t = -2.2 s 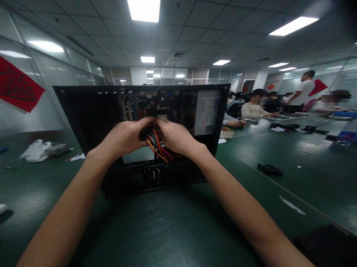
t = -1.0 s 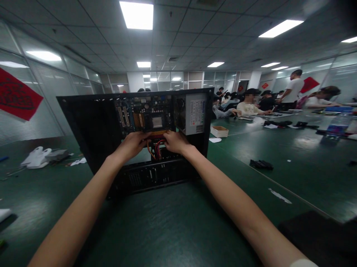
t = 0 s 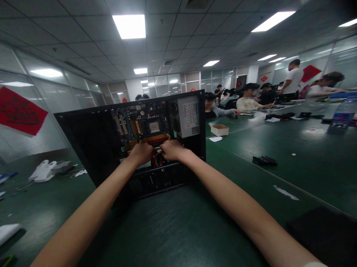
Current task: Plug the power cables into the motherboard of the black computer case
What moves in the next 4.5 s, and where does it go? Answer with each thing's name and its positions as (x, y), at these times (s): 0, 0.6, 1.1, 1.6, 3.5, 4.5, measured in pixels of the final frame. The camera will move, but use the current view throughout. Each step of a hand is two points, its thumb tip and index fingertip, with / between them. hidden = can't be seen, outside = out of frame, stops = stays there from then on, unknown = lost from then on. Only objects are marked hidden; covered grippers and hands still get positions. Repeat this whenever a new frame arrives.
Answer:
left hand: (153, 151)/(153, 152) (152, 151)/(153, 152) (152, 151)/(154, 151) (153, 150)/(155, 151) (153, 150)/(154, 151) (140, 152)/(140, 163)
right hand: (164, 153)/(164, 151) (164, 152)/(163, 151) (160, 149)/(157, 148) (161, 149)/(160, 147) unknown

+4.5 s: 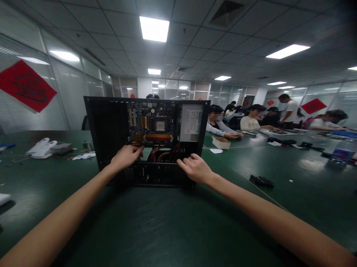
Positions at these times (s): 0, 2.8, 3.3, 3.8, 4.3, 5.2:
black computer case: (148, 142) (124, 149) (125, 148) (140, 148) (142, 148) (139, 147)
multicolored power cable bundle: (158, 156) hidden (112, 155) (139, 158) (143, 154) (155, 141)
left hand: (144, 147)/(141, 158) (114, 141)/(112, 138) (115, 144)/(115, 145) (137, 153)/(136, 159) unknown
right hand: (184, 164)/(178, 161) (95, 194)/(102, 182) (105, 198)/(111, 182) (174, 185)/(168, 170) (179, 177)/(174, 168) (160, 113)/(149, 125)

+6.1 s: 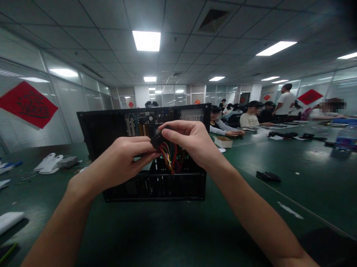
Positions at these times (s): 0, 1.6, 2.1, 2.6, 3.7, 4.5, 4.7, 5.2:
multicolored power cable bundle: (167, 152) (163, 159) (162, 162) (166, 166) stops
left hand: (157, 155)/(158, 158) (153, 149)/(158, 144) (158, 151)/(163, 148) (161, 159)/(163, 160) (159, 160)/(159, 160) stops
right hand: (162, 133)/(157, 129) (185, 179)/(186, 175) (170, 151)/(165, 149) (177, 159)/(174, 159) (176, 163)/(174, 163) stops

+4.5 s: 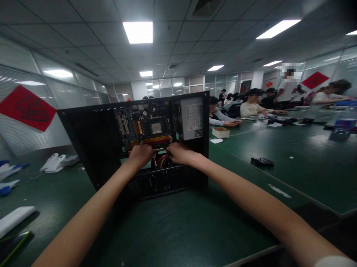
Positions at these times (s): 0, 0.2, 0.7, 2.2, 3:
left hand: (154, 152)/(153, 153) (156, 151)/(153, 153) (154, 151)/(154, 153) (154, 150)/(155, 152) (148, 153)/(148, 159)
right hand: (170, 155)/(169, 155) (170, 156)/(169, 155) (170, 156)/(168, 155) (163, 150)/(162, 151) (171, 153)/(172, 154)

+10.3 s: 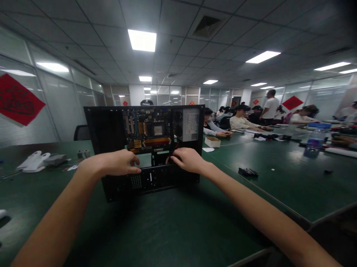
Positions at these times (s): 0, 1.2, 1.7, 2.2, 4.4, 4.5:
multicolored power cable bundle: (170, 158) (158, 137) (155, 147) (155, 142) (162, 149) (162, 149)
right hand: (171, 157)/(175, 158) (156, 129)/(154, 133) (156, 148)/(155, 151) (151, 140)/(150, 143) (156, 136)/(157, 133) (156, 136)/(159, 130)

